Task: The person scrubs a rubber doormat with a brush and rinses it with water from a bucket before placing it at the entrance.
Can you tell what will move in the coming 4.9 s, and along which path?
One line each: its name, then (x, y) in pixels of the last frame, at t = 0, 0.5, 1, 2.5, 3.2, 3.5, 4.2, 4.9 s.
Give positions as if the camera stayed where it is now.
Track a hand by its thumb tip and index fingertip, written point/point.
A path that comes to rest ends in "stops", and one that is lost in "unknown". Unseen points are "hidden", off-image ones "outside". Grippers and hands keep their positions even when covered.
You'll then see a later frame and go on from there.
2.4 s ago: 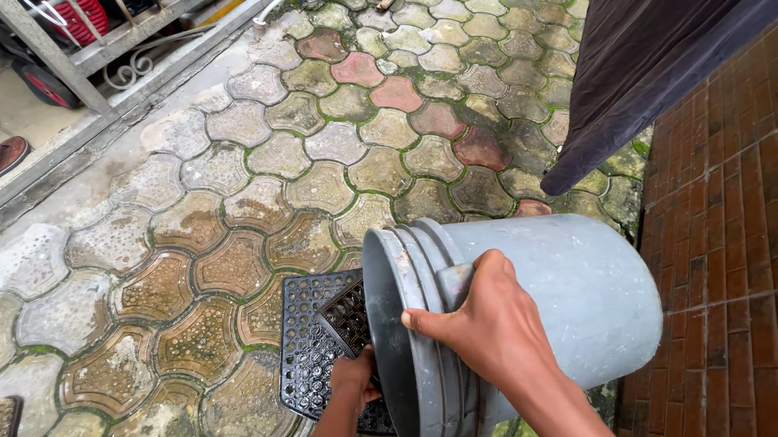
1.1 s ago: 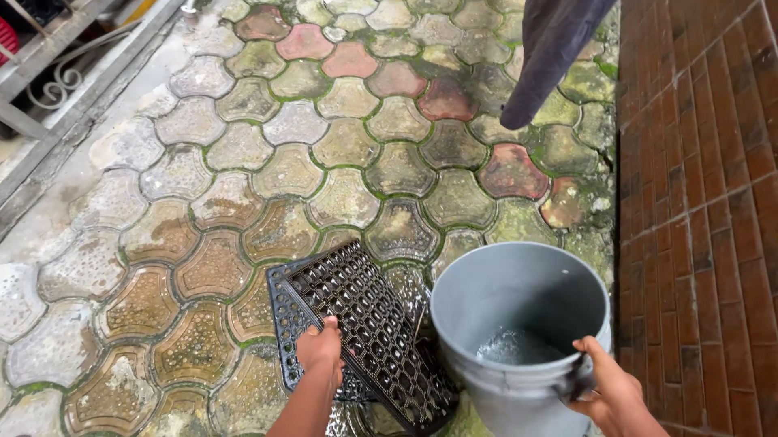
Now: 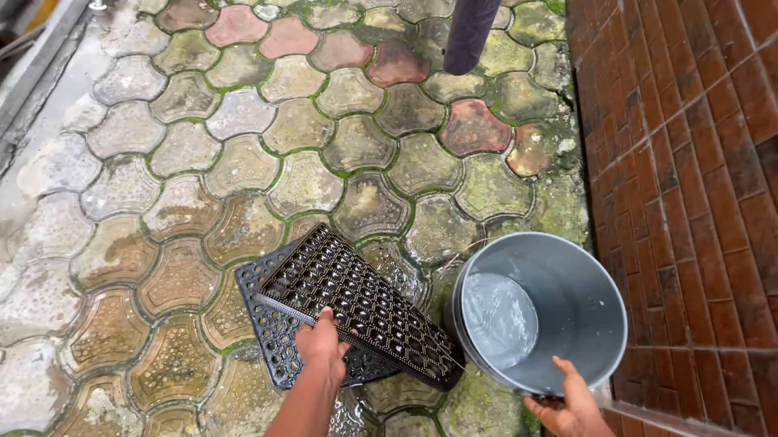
grey plastic bucket: (539, 313) outside stops
black rubber doormat: (350, 313) (329, 330) (229, 352) hidden hidden outside (7, 227) (153, 385)
left hand: (326, 309)/(328, 320) (307, 333)/(304, 346) (256, 348)/(259, 359) unknown
right hand: (558, 356)/(553, 374) (437, 371)/(431, 368) outside/(303, 365) outside outside outside outside (271, 290)/(238, 286)

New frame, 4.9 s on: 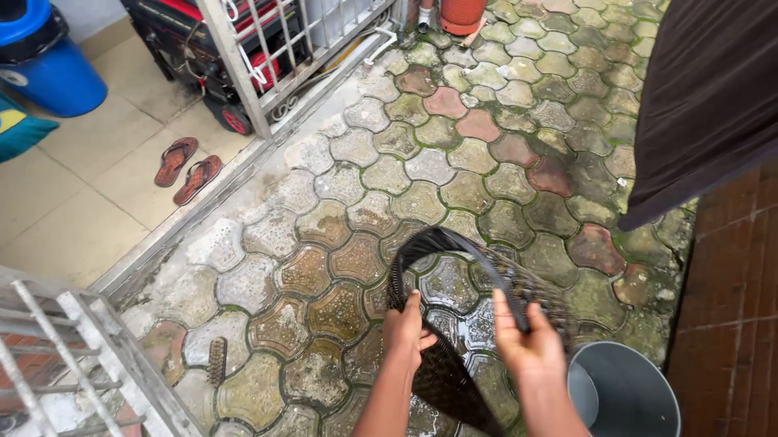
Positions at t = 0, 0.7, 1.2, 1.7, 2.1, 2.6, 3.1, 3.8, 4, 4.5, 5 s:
black rubber doormat: (468, 316) (430, 272) (438, 284) (470, 298) (457, 307) (472, 298) (467, 317) (460, 323) (472, 322) (472, 328) (496, 390)
left hand: (415, 293)/(414, 314) (420, 304)/(424, 306) (418, 312)/(421, 317) (405, 382)/(382, 380) (451, 341)/(406, 319) (436, 327)/(394, 315) (438, 328)/(395, 312) (418, 340)/(368, 320) (424, 344)/(373, 321) (526, 377)/(461, 311) (427, 351)/(419, 335)
right hand: (534, 303)/(517, 295) (458, 289)/(448, 302) (471, 290)/(467, 298) (512, 268)/(516, 267) (499, 275)/(502, 276) (511, 282)/(512, 279) (514, 284)/(523, 271) (502, 269)/(504, 251) (505, 266)/(509, 243) (499, 298)/(499, 269) (498, 287)/(513, 261)

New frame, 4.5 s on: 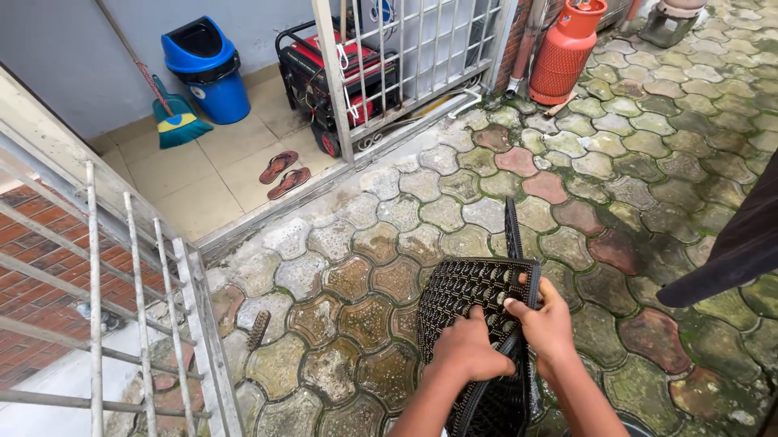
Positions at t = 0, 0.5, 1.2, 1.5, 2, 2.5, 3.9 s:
black rubber doormat: (477, 322) (489, 391) (402, 315) (378, 281) (368, 235) (421, 195) (494, 111)
left hand: (513, 372)/(472, 307) (433, 335)/(430, 320) (371, 265)/(370, 255) (353, 235)/(347, 236) (359, 190)/(348, 197) (406, 152)/(398, 161) (495, 56)/(490, 65)
right hand: (508, 302)/(515, 278) (513, 298)/(535, 282) (457, 261)/(464, 247) (428, 237)/(432, 230) (403, 206)/(406, 203) (443, 171)/(443, 172) (523, 96)/(536, 110)

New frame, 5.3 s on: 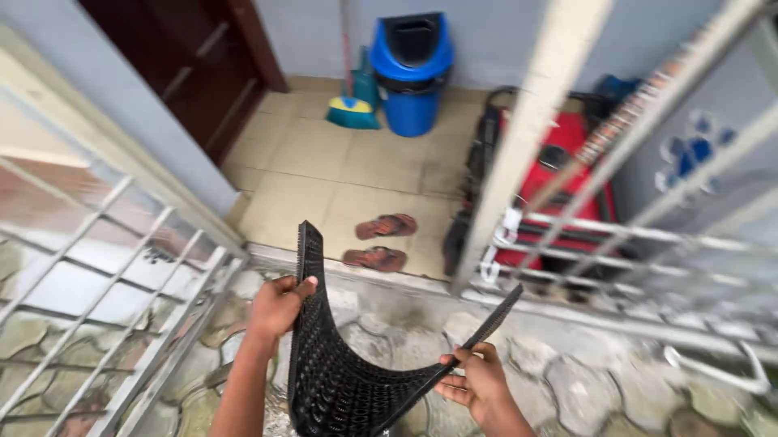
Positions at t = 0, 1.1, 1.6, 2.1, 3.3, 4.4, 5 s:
black rubber doormat: (353, 382) (298, 178) (291, 131) (260, 155) (264, 162) (242, 131) (242, 131)
right hand: (459, 349)/(467, 350) (303, 85)/(304, 88) (291, 111)/(291, 109) (246, 66)/(258, 62) (304, 206)/(300, 192) (272, 112)/(270, 132) (264, 108)/(259, 129)

